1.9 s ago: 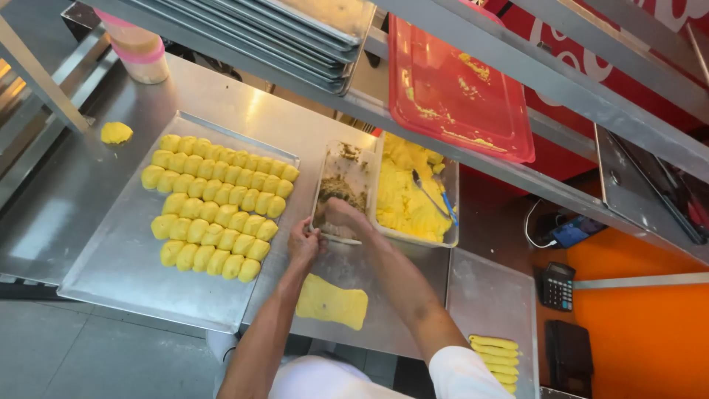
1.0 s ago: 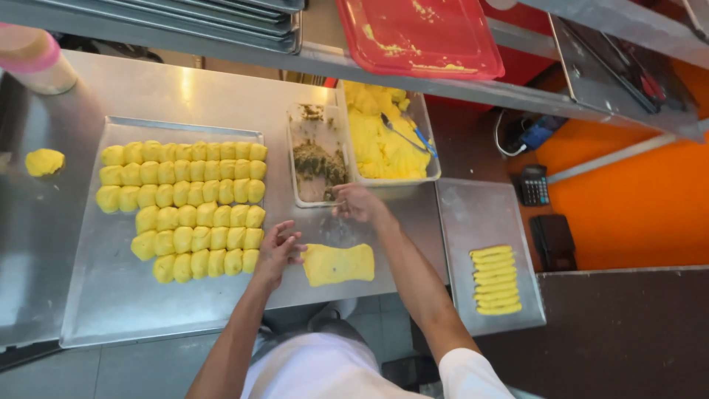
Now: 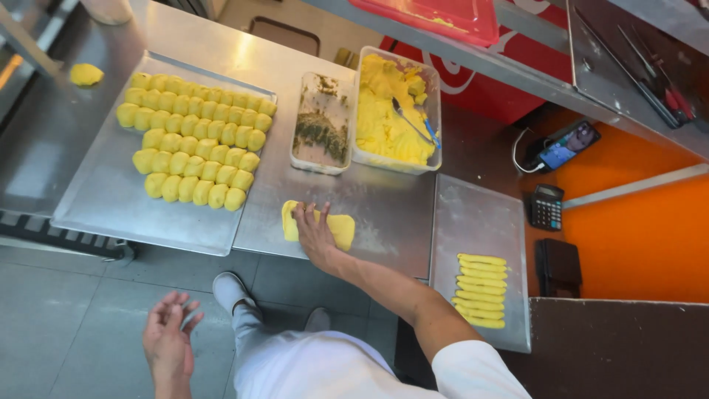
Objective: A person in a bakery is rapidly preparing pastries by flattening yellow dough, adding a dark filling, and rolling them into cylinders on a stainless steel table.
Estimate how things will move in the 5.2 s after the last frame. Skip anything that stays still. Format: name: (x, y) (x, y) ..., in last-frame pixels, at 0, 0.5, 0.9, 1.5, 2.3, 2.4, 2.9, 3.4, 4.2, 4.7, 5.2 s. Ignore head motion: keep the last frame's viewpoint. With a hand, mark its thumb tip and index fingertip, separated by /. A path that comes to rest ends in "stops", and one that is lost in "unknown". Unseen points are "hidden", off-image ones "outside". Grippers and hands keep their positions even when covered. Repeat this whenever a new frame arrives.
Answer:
yellow dough piece: (318, 227) (316, 229) (313, 227) (311, 224) (310, 211) (308, 211) (307, 217) (307, 220) (314, 222) (314, 218) (321, 220)
left hand: (175, 307)/(175, 295) (179, 326)/(180, 316) (173, 227)/(179, 222) (182, 171)/(189, 170) (168, 167)/(180, 168) (163, 171)/(174, 173) (172, 170)/(184, 172) (209, 205)/(218, 206) (254, 210)/(260, 208) (299, 204)/(300, 194) (292, 218)/(290, 210)
right hand: (307, 230)/(296, 209) (359, 252)/(334, 235) (340, 233)/(351, 210) (316, 238)/(336, 220) (281, 204)/(306, 197) (270, 204)/(297, 195) (278, 214)/(289, 198) (329, 219)/(328, 222) (354, 163)/(333, 160) (333, 233)/(341, 216) (332, 241)/(344, 219)

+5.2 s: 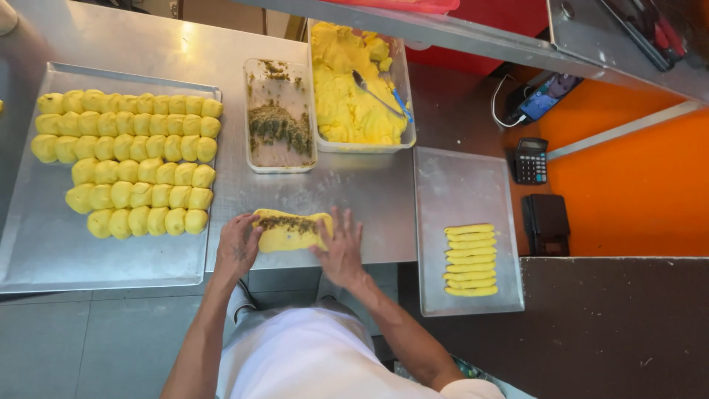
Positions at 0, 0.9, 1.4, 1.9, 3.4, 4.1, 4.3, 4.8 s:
yellow dough piece: (291, 231) (301, 227) (314, 231) (313, 238) (330, 242) (374, 244) (419, 232) (470, 230)
left hand: (262, 228)/(259, 218) (291, 247)/(276, 228) (304, 254)/(278, 239) (301, 258)/(276, 242) (336, 295)/(327, 267) (379, 251)/(367, 233) (420, 234)/(412, 231) (463, 236)/(459, 227)
right hand: (309, 247)/(318, 219) (344, 257)/(337, 247) (361, 246)/(356, 237) (351, 223)/(347, 213) (357, 248)/(337, 238) (376, 234)/(367, 228) (420, 231)/(412, 211) (477, 231)/(474, 221)

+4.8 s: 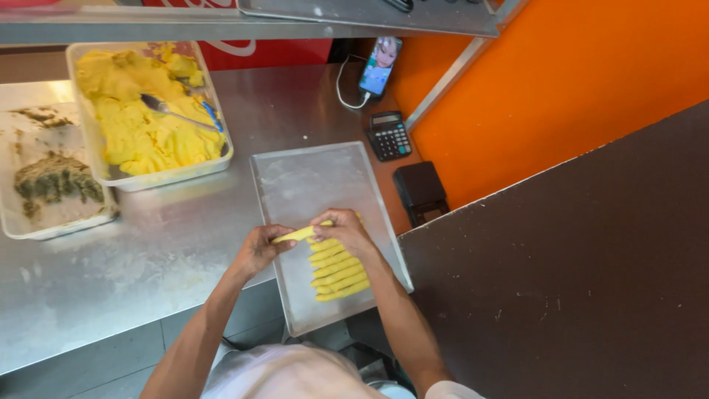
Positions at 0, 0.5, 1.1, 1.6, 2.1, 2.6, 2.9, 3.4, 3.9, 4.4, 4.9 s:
yellow dough piece: (301, 233) (335, 212) (328, 215) (313, 223) stops
yellow dough piece: outside outside outside outside outside outside (142, 284) (139, 288) (146, 292) (131, 298) (109, 302)
left hand: (296, 242)/(295, 232) (321, 226)/(323, 216) (296, 230)/(305, 223) outside outside outside (128, 279)/(133, 270) (133, 285)/(137, 272) (144, 298)/(141, 277) (100, 311)/(105, 299) (35, 344)/(33, 328)
right hand: (313, 231)/(312, 220) (351, 208)/(348, 195) (356, 211)/(348, 198) (201, 173)/(196, 165) (200, 172)/(200, 174) (174, 216)/(147, 222) (125, 304)/(128, 286) (113, 335)/(112, 303) (140, 325)/(145, 294) (95, 329)/(107, 301) (111, 333)/(115, 302)

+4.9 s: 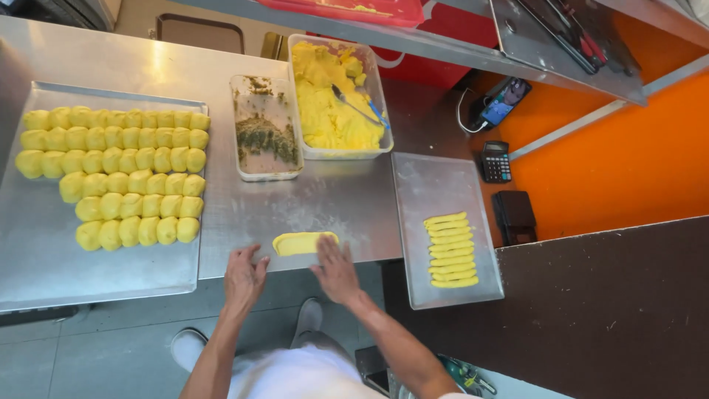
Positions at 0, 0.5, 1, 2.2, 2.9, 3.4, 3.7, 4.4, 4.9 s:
yellow dough piece: (305, 243) (309, 246) (319, 244) (310, 241) (304, 240) stops
left hand: (265, 259)/(259, 247) (278, 250)/(279, 240) (304, 232)/(305, 221) (315, 239)/(313, 222) (291, 212)/(276, 207) (283, 204)/(273, 200) (274, 194)/(272, 187) (273, 202)/(273, 188) (190, 342)/(184, 329)
right hand: (310, 266)/(316, 243) (285, 263)/(311, 244) (296, 282)/(302, 255) (343, 267)/(346, 251) (308, 226)/(311, 203) (300, 193)/(297, 150) (296, 172)/(287, 145) (301, 173)/(288, 156) (296, 180)/(289, 168)

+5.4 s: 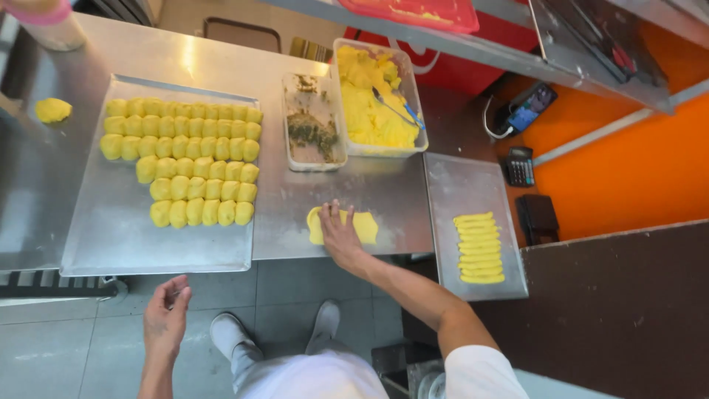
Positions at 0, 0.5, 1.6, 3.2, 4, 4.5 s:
left hand: (186, 290)/(184, 280) (234, 368)/(228, 365) (198, 299)/(207, 291) (228, 384)/(233, 357) (233, 313)/(236, 314) (293, 245)/(296, 241)
right hand: (333, 235)/(322, 212) (358, 248)/(342, 226) (310, 242)/(313, 219) (357, 248)/(367, 225) (382, 227)/(407, 201) (357, 238)/(379, 218)

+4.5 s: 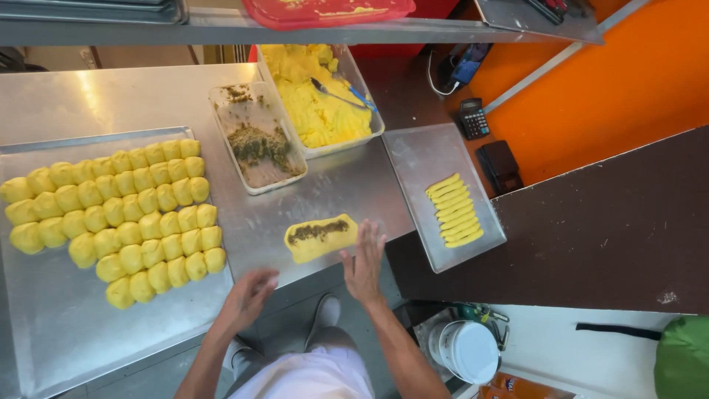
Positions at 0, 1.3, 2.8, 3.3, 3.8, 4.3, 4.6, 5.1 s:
yellow dough piece: (321, 237) (329, 241) (343, 232) (343, 236) (352, 245) (357, 244) (429, 172) (438, 171)
left hand: (274, 281)/(276, 272) (262, 279)/(258, 271) (352, 255)/(328, 241) (349, 268)/(331, 251) (356, 270)/(340, 248) (345, 263)/(340, 263) (418, 182)/(409, 182) (423, 179)/(417, 180)
right hand: (338, 253)/(354, 225) (328, 262)/(328, 232) (378, 225)/(368, 220) (359, 243)/(337, 239) (364, 239)/(344, 232) (381, 235)/(370, 230) (438, 170)/(432, 163) (448, 170)/(445, 165)

